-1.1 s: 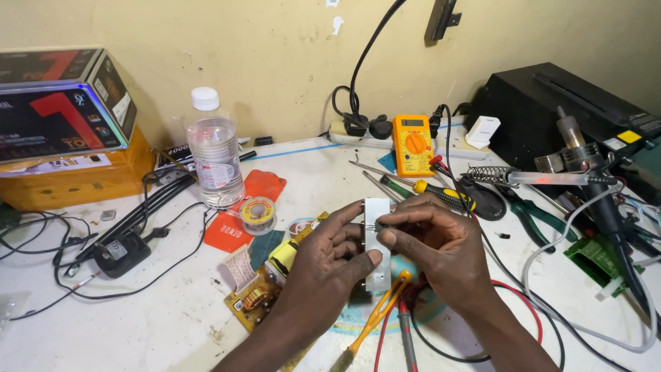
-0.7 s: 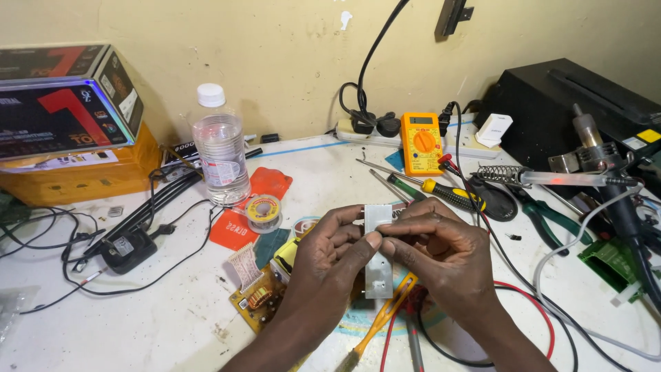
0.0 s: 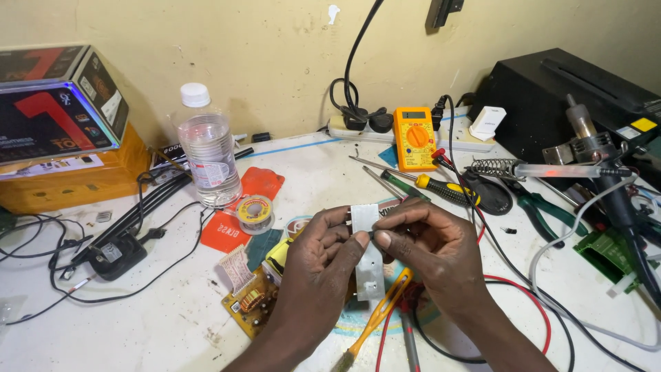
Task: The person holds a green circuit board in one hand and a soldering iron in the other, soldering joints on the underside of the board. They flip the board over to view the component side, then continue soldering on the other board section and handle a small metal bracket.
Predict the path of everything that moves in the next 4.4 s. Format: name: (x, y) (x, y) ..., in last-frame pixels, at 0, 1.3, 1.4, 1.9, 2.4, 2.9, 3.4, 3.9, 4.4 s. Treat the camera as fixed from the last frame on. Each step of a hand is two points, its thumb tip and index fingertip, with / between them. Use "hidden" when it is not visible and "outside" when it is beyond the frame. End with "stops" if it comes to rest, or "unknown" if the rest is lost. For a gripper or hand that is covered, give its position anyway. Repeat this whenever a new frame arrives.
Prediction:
small silver metal bracket (heat sink): (368, 252) (352, 238) (352, 237) (359, 240) stops
left hand: (365, 234)/(367, 213) (345, 220)/(338, 202) (342, 218)/(334, 201) (352, 221)/(353, 204) (353, 221)/(355, 206) (352, 221)/(357, 206) (355, 225)/(354, 206) (355, 228)/(355, 204) (358, 230)/(353, 208)
right hand: (379, 238)/(380, 225) (579, 156)/(585, 158) (574, 157)/(581, 159) (472, 188)/(469, 186) (528, 209)/(516, 212) (515, 229)/(505, 232) (511, 231)/(499, 227) (519, 234)/(503, 231) (414, 224)/(412, 216)

